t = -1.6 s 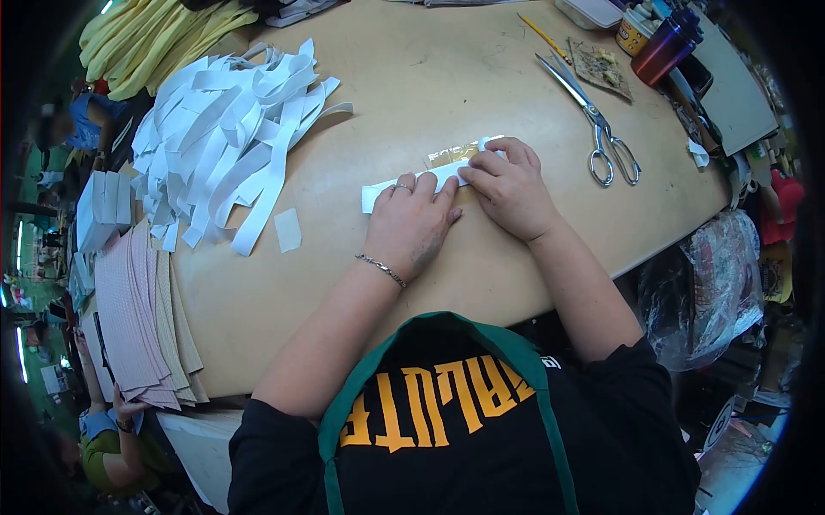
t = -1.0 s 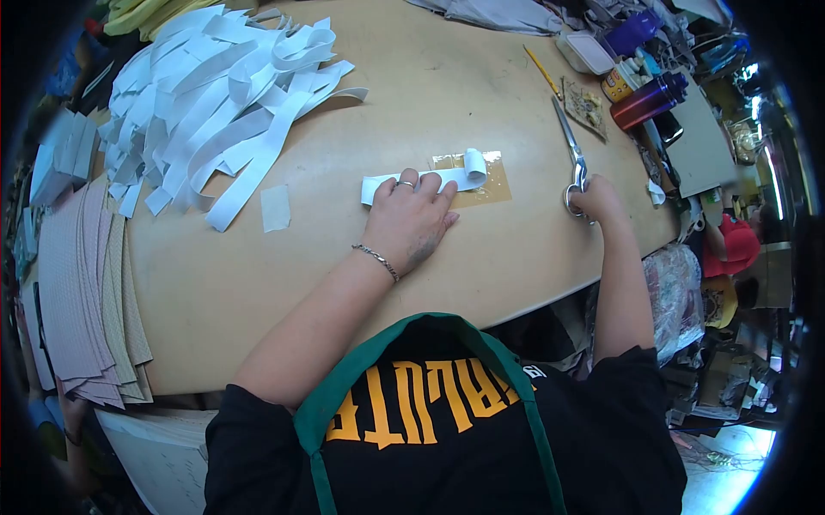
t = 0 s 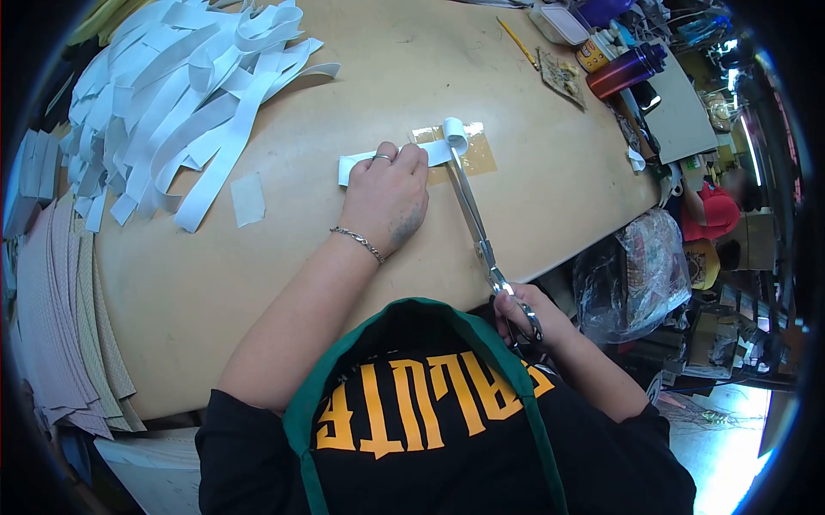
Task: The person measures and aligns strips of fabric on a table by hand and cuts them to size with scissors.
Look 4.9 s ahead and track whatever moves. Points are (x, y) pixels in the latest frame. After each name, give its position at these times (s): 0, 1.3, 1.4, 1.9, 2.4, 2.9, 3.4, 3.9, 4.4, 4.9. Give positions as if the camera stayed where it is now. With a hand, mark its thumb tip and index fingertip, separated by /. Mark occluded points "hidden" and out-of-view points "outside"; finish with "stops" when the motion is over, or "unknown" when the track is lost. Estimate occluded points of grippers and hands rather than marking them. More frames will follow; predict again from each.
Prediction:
large silver scissors: (489, 260) (494, 280) (496, 275) (552, 142) (552, 142) (552, 142) (552, 142) (535, 136) (545, 143) (545, 143)
long white fabric strip: (423, 154) (419, 146) (420, 146) (421, 141) (434, 152) (451, 149) (449, 150) (433, 151) (434, 150) (454, 147)
left hand: (414, 184)/(417, 156) (411, 183)/(418, 161) (412, 183)/(418, 162) (415, 184)/(420, 164) (410, 184)/(422, 154) (412, 183)/(425, 154) (414, 186)/(436, 155) stops
right hand: (491, 293)/(498, 320) (497, 329)/(503, 341) (500, 322)/(509, 330) (478, 157)/(472, 107) (484, 126)/(499, 99) (529, 130)/(537, 113) (526, 140)/(537, 131) (548, 166)/(558, 153) (469, 147)/(470, 134) (523, 149)/(517, 133)

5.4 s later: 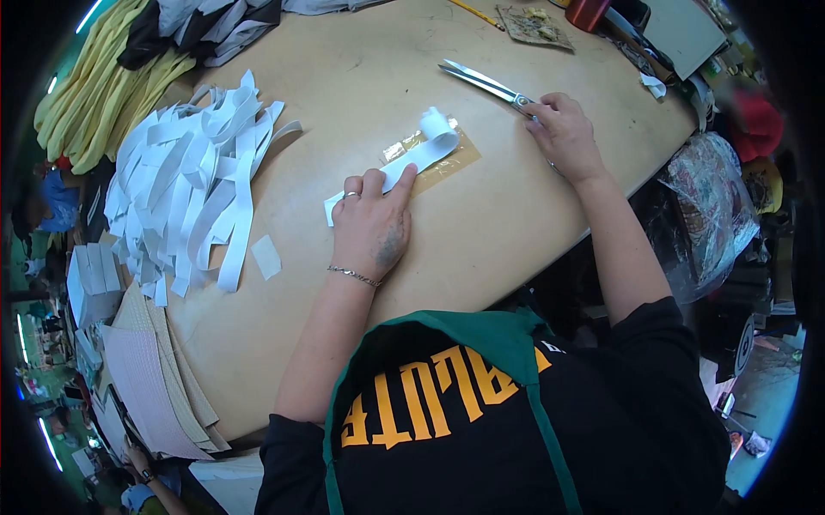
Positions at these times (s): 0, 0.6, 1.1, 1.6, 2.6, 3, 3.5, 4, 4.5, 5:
large silver scissors: (518, 100) (519, 102) (520, 104) (520, 104) (520, 104) (531, 108) (614, 213) (511, 279) (489, 265) (478, 256)
yellow pencil: (476, 12) (476, 12) (469, 9) (349, 93) (496, 127) stops
long white fabric strip: (407, 162) (408, 162) (399, 176) (393, 175) (416, 163) stops
left hand: (394, 207)/(411, 171) (397, 205)/(409, 170) (395, 210)/(409, 170) (396, 211)/(404, 177) (390, 202)/(390, 186) (392, 201)/(392, 184) (390, 202)/(392, 185) (392, 202)/(390, 193) stops
right hand: (535, 124)/(525, 107) (461, 87)/(456, 81) (489, 20)/(491, 16) (375, 137)/(371, 133) (523, 138)/(537, 119) (568, 151)/(576, 141) (623, 257)/(627, 254) (526, 326)/(537, 345) (493, 298)/(516, 331) (479, 293)/(505, 324)

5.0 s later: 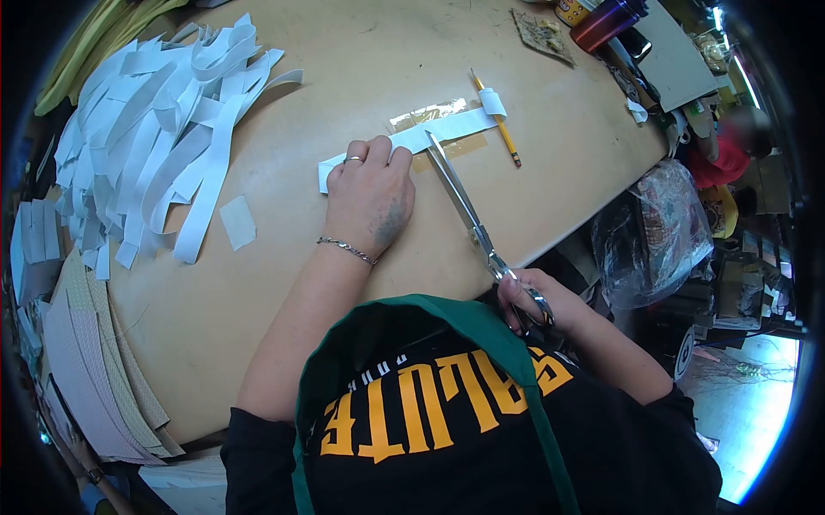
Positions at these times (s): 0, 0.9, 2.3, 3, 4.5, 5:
large silver scissors: (483, 241) (472, 220) (471, 212) (599, 132) (568, 95) (568, 95)
long white fabric strip: (416, 138) (413, 141) (412, 140) (521, 114) (444, 115) (411, 133)
left hand: (398, 174)/(397, 166) (397, 176)/(397, 163) (396, 176)/(406, 158) (312, 180)/(314, 138) (425, 117)/(430, 101) (393, 134)/(402, 110)
right hand: (499, 276)/(507, 310) (480, 257)/(500, 293) (481, 249)/(505, 289) (588, 173)/(599, 175) (501, 134)/(498, 114) (433, 146)/(421, 130)

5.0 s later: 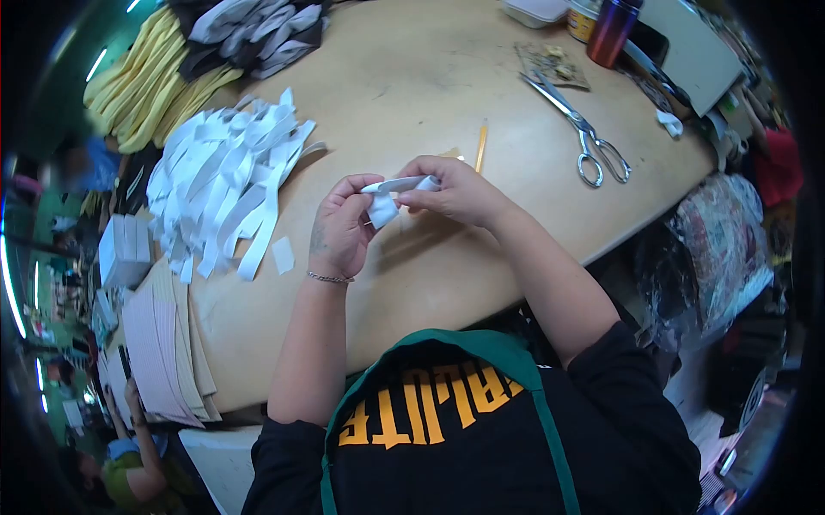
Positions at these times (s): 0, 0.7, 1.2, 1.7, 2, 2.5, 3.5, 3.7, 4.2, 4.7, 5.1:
long white fabric strip: (394, 189) (387, 205) (363, 221) (350, 238) (351, 221) stops
left hand: (369, 195)/(378, 173) (333, 218)/(341, 215) (294, 237)/(308, 239) (294, 261)/(282, 256) (298, 247)/(280, 246) (303, 252)/(295, 244) (301, 251)/(294, 242) (303, 256)/(296, 242) (318, 269)/(292, 246) stops
right hand: (404, 200)/(400, 186) (421, 193)/(428, 178) (423, 197)/(427, 187) (403, 201)/(407, 196) (397, 182)/(402, 179) (402, 181)/(406, 177) (402, 233)/(419, 192) stops

